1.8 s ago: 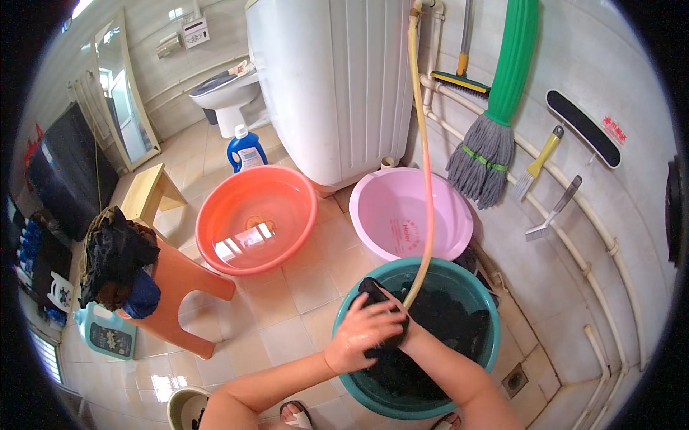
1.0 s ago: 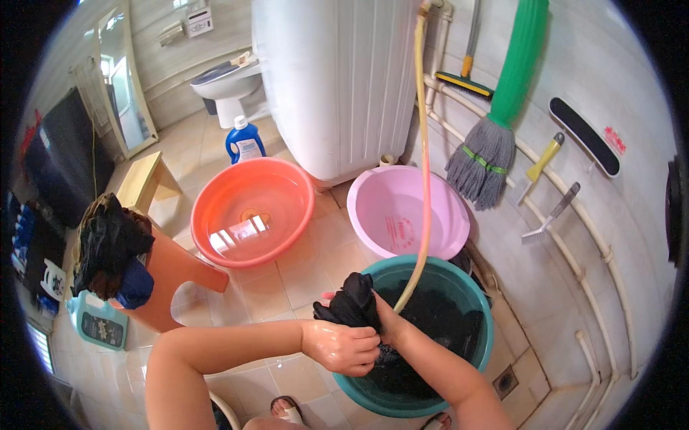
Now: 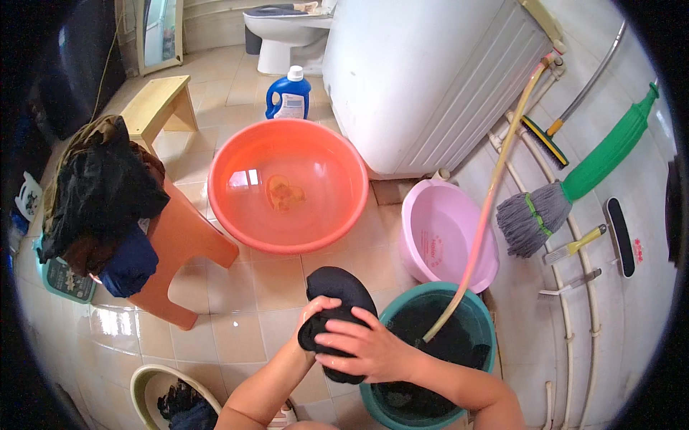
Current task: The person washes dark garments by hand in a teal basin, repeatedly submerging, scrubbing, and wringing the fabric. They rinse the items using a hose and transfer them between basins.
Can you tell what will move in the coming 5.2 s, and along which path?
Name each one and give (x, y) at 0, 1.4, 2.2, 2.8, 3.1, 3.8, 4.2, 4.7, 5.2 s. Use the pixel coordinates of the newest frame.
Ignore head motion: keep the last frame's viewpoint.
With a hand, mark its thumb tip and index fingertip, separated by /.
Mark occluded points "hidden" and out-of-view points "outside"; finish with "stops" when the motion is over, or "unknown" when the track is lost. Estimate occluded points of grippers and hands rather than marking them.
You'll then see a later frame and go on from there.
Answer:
small black garment: (338, 317) (348, 313) (316, 325) (192, 369) (163, 399) (178, 401) (191, 403) stops
left hand: (334, 303)/(348, 309) (353, 367)/(368, 357) (325, 370)/(327, 365) (177, 340)/(186, 327) (132, 371)/(136, 370) (360, 374)/(367, 368) (406, 386)/(391, 379) (390, 351)/(402, 369) (430, 378)/(419, 376)
right hand: (355, 367)/(321, 358) (330, 292)/(329, 304) (298, 310)/(303, 315) (269, 331)/(263, 328) (316, 340)/(306, 331) (434, 390)/(442, 366) (409, 384)/(413, 370) (392, 390)/(401, 381) (443, 367)/(448, 366)

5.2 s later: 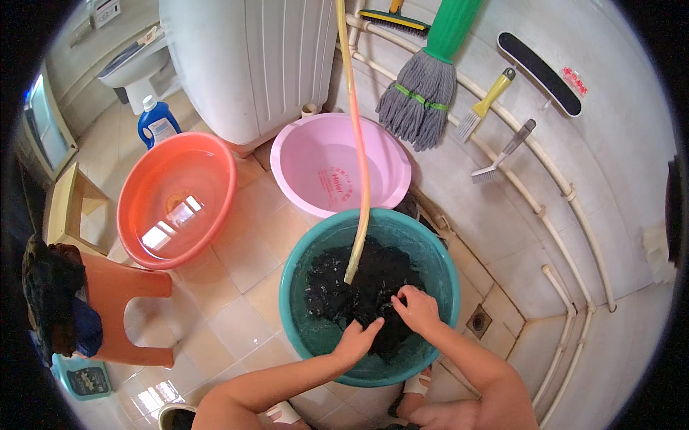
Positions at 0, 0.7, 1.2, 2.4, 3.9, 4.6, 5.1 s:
black garment with gray patch: (368, 295) (373, 294) (370, 300) (379, 325) (384, 312) (420, 297) (384, 304)
left hand: (379, 319)/(374, 319) (364, 302)/(377, 309) (364, 310)/(366, 315) (327, 327)/(320, 328) (377, 300)/(383, 305) (394, 276)/(400, 267) (374, 318)/(375, 292)
right hand: (394, 300)/(402, 297) (350, 351)/(368, 346) (384, 294)/(393, 306) (470, 298)/(472, 299) (396, 282)/(401, 290) (461, 261)/(466, 255) (396, 305)/(398, 289)

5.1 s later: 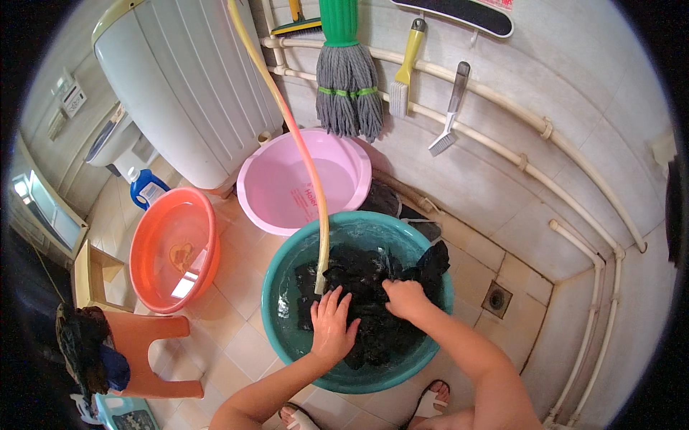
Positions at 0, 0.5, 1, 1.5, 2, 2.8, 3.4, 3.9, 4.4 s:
black garment with gray patch: (371, 306) (376, 304) (353, 305) (353, 305) (353, 305) (353, 305) (353, 305) (353, 305) (359, 312)
left hand: (359, 322)/(352, 296) (339, 265)/(337, 257) (311, 273)/(304, 236) (283, 283)/(265, 257) (269, 290)/(262, 267) (277, 294)/(274, 270) (273, 291)/(268, 265) (267, 287)/(263, 259) (349, 316)/(348, 295)
right hand: (390, 304)/(389, 287) (409, 284)/(412, 279) (394, 238)/(389, 239) (280, 249)/(280, 245) (269, 269)/(265, 268) (272, 266)/(276, 262) (265, 271)/(268, 260) (317, 267)/(316, 255) (384, 311)/(390, 268)

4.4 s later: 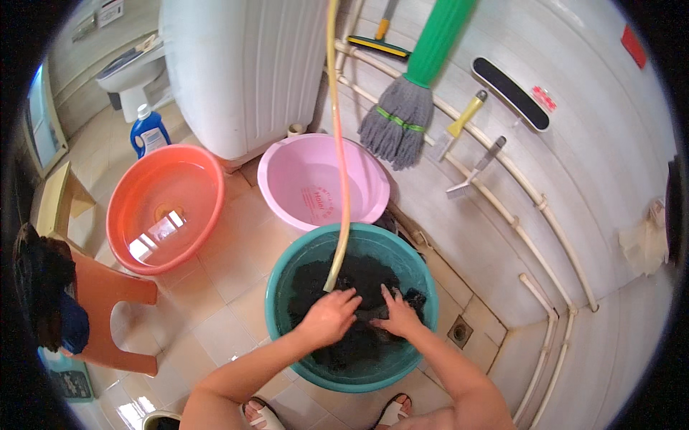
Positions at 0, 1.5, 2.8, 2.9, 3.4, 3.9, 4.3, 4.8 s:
black garment with gray patch: (357, 317) (413, 303) (398, 320) (386, 319) (368, 319) (379, 310) (368, 311) (376, 311)
left hand: (353, 319)/(357, 298) (376, 324)/(367, 316) (351, 321)/(342, 304) (345, 318)/(346, 305) (366, 303)/(363, 279) (358, 270)/(363, 273) (370, 283)/(350, 299) (362, 270)/(366, 276)
right hand: (373, 322)/(385, 285) (455, 272)/(454, 284) (449, 304)/(446, 286) (425, 347)/(425, 330) (369, 301)/(379, 279) (360, 302)/(374, 281) (382, 268)/(384, 274) (372, 294)/(383, 276)

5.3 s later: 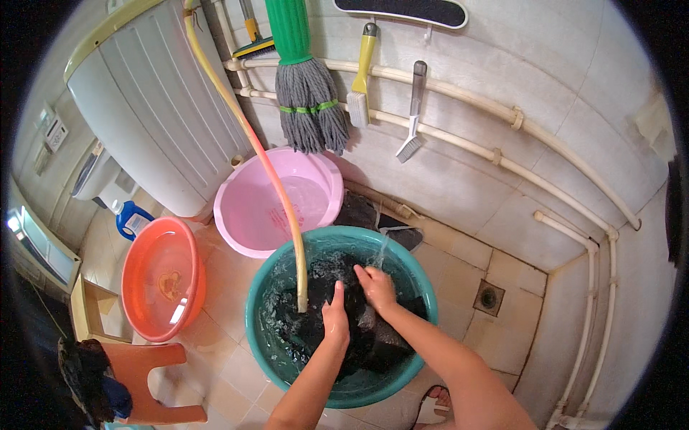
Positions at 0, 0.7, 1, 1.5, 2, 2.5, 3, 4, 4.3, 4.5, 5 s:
black garment with gray patch: (357, 318) (359, 309) (363, 315) (362, 312) (364, 307) (362, 314) (361, 310) (359, 311) (361, 316) (361, 316) (364, 304)
left hand: (339, 282)/(336, 293) (329, 286)/(347, 280) (350, 278)/(342, 279) (342, 326)/(325, 313) (333, 281)/(350, 274) (340, 286)/(344, 288) (336, 283)/(346, 281) (333, 287)/(339, 287) (338, 296)/(347, 298) (337, 276)/(330, 271) (339, 328)/(338, 312)
right hand: (357, 269)/(364, 281) (321, 317)/(330, 311) (386, 263)/(398, 265) (371, 290)/(367, 269) (356, 301)/(355, 284) (355, 269)/(365, 280) (352, 292)/(356, 281) (340, 307)/(345, 295) (332, 303)/(351, 306) (374, 260)/(384, 265) (364, 319)/(360, 280)

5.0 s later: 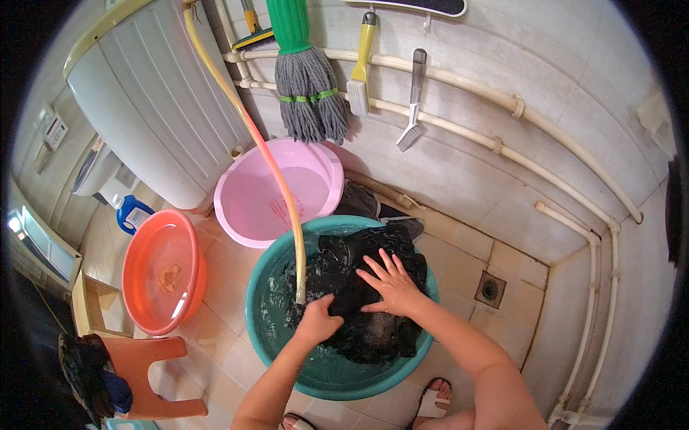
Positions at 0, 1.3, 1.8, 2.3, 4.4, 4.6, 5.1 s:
black garment with gray patch: (364, 295) (358, 306) (357, 304) (354, 307) (363, 307) (363, 304) (370, 305)
left hand: (339, 319)/(338, 303) (342, 292)/(326, 274) (327, 277)/(340, 272) (335, 283)/(337, 286) (333, 277)/(352, 279) (331, 286)/(349, 276) (317, 274)/(312, 280)
right hand: (364, 309)/(360, 270) (370, 285)/(379, 264) (349, 299)/(360, 276) (344, 266)/(354, 272) (344, 306)/(352, 293) (324, 328)/(339, 326) (423, 233)/(428, 245)

